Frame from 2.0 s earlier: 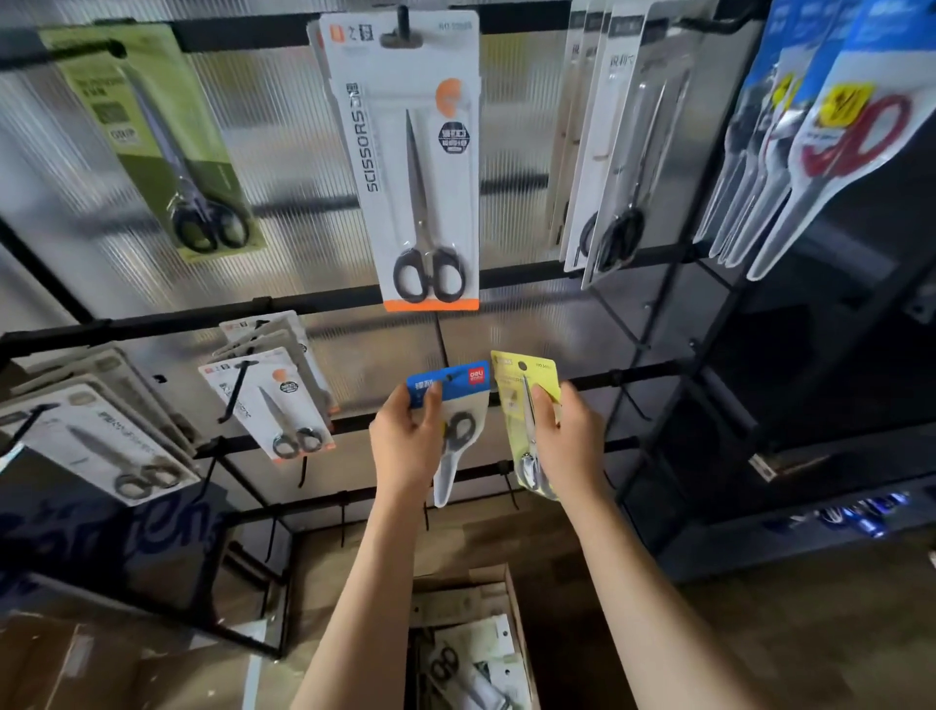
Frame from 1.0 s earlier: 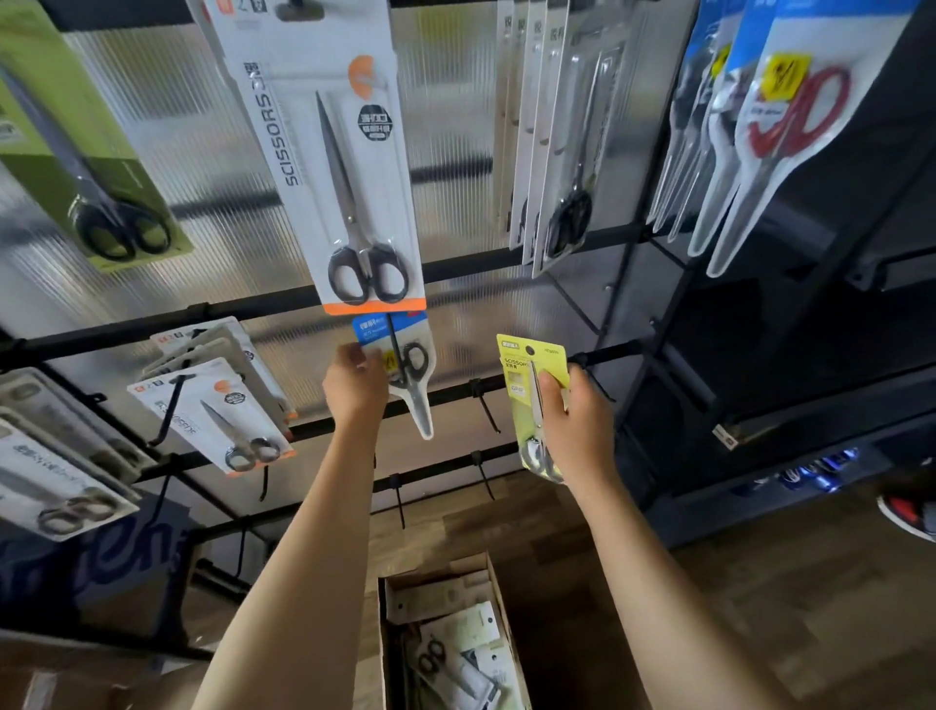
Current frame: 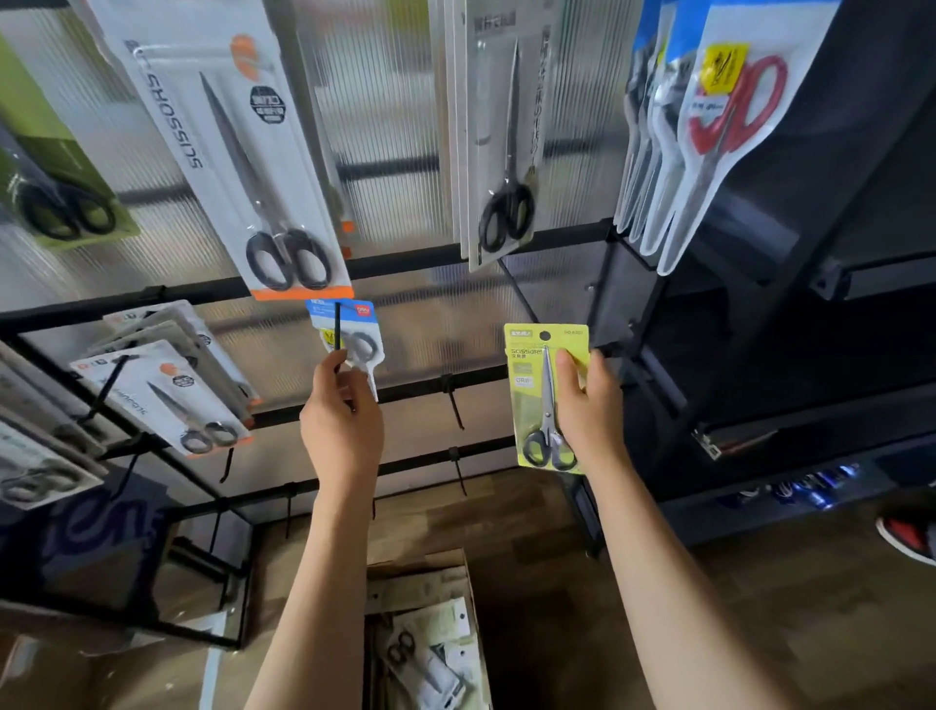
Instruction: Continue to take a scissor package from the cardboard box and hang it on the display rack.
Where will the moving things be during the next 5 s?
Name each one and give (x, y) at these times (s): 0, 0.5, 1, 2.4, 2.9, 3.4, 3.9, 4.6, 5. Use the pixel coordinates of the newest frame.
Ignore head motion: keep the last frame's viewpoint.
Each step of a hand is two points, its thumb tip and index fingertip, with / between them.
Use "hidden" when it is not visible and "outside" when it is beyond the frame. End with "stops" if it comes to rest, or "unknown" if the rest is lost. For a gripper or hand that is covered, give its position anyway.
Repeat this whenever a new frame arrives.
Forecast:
small yellow-green scissor package: (547, 397) (526, 350) (506, 316) (490, 324) stops
left hand: (351, 374)/(338, 352) (346, 374)/(340, 355) (343, 409)/(318, 383) outside outside outside outside outside/(403, 683) outside/(383, 685)
right hand: (562, 350)/(560, 368) (537, 313)/(538, 322) (520, 284)/(521, 294) (396, 690)/(426, 634) outside outside/(428, 693) outside/(435, 656) (443, 686)/(446, 652) (431, 665)/(442, 643)

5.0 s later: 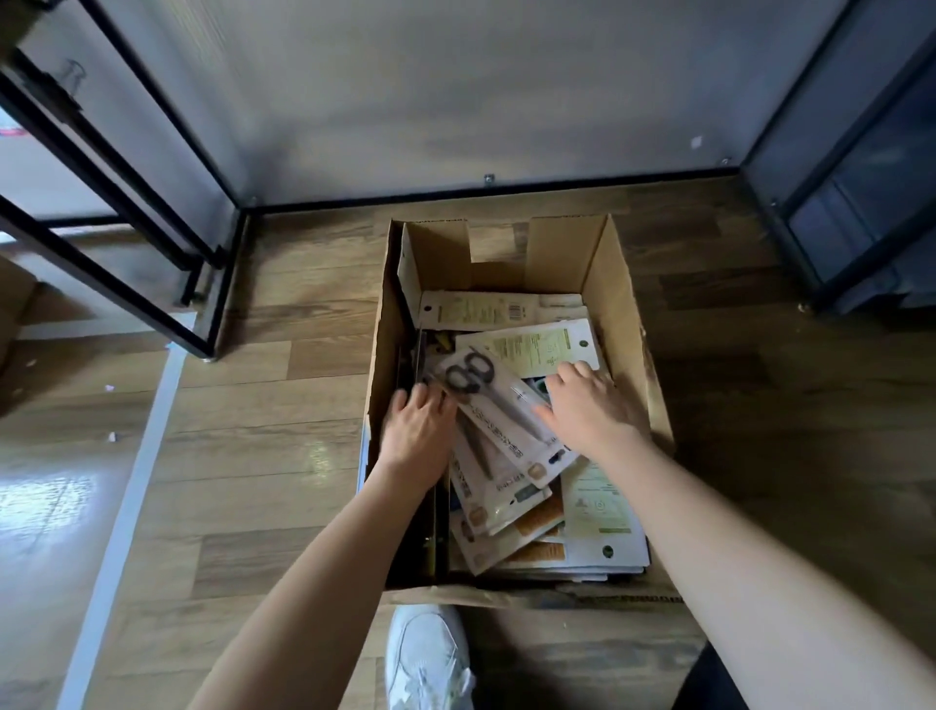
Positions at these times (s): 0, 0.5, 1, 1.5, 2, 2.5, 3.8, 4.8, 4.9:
long white scissor package with gold badge: (487, 471) (494, 495) (503, 485) (482, 443) (483, 441) (481, 432) hidden hidden hidden
short white scissor package with gray label: (505, 410) (503, 408) (497, 401) (523, 331) (521, 336) (515, 338) hidden hidden hidden
left hand: (432, 453)/(437, 415) (516, 491)/(483, 459) (529, 515)/(506, 486) (510, 498)/(540, 448) (473, 505)/(514, 472) (504, 476)/(515, 474) unknown
right hand: (530, 396)/(548, 371) (529, 435)/(572, 410) (553, 445)/(568, 426) (592, 324)/(594, 330) (587, 337)/(591, 336) (586, 332)/(583, 334) unknown

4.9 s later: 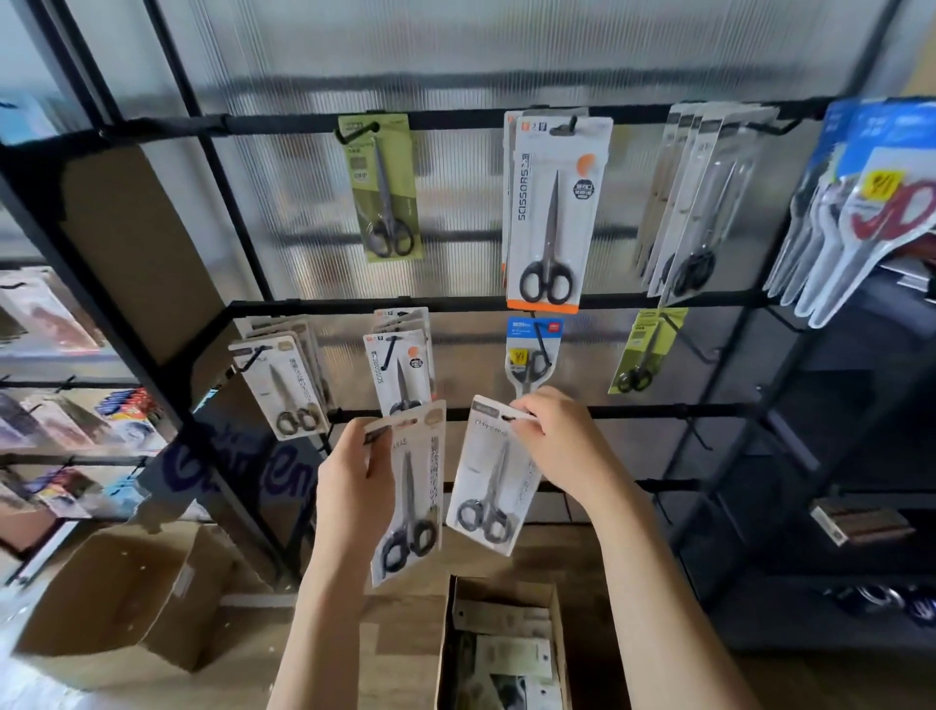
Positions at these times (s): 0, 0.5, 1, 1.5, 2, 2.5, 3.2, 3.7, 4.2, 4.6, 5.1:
long white scissor package with gold badge: (407, 490) (376, 459) (333, 469) (276, 445) (251, 431) (268, 414) (272, 391) stops
short white scissor package with gray label: (494, 474) (465, 452) (424, 471) (374, 460) (368, 453) (368, 435) (376, 447) (446, 477) (489, 490) (496, 498) (487, 482)
left hand: (382, 428)/(392, 428) (355, 381)/(358, 394) (318, 401)/(316, 412) (255, 388)/(251, 401) (222, 374)/(211, 387) (240, 360)/(245, 365) (226, 351)/(232, 340) (311, 355)/(316, 356) (394, 377)/(394, 366) (383, 370)/(389, 363) (386, 363)/(393, 356)
right hand: (520, 411)/(507, 415) (456, 380)/(444, 388) (397, 400)/(398, 412) (336, 387)/(335, 391) (325, 384)/(322, 390) (326, 369)/(322, 377) (337, 384)/(337, 392) (424, 414)/(422, 424) (481, 428)/(480, 426) (494, 441)/(491, 453) (488, 439)/(484, 442)

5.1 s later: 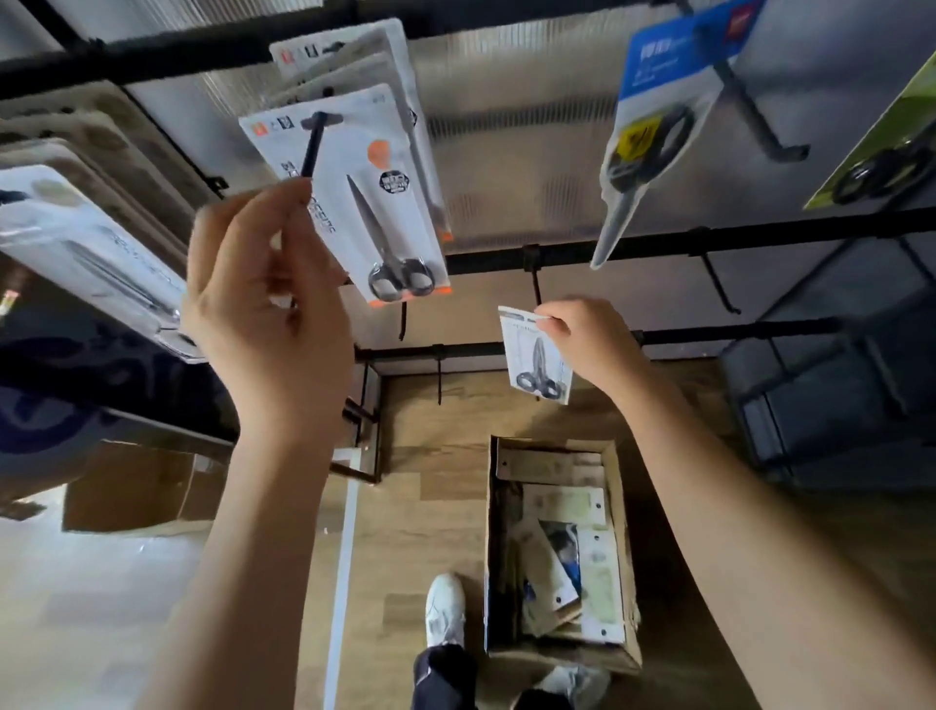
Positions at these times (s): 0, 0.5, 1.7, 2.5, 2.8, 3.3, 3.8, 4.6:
short white scissor package with gray label: (537, 354) (540, 362) (533, 306) stops
olive green scissor package: (543, 565) (543, 565) (543, 565) (543, 565) (543, 565) (541, 555) (529, 528) (535, 516)
left hand: (282, 199)/(304, 172) (389, 346)/(362, 308) (507, 432)/(514, 410) (533, 549)/(538, 528) (548, 532)/(557, 513) (565, 600)/(566, 549) (546, 568)/(549, 531) (544, 546)/(558, 517)
right hand: (548, 312)/(538, 315) (553, 314)/(542, 306) (593, 382)/(611, 348) (596, 567)/(595, 539) (599, 549)/(595, 523) (595, 544)/(591, 527) (595, 538)/(593, 526) (583, 545)/(591, 525)

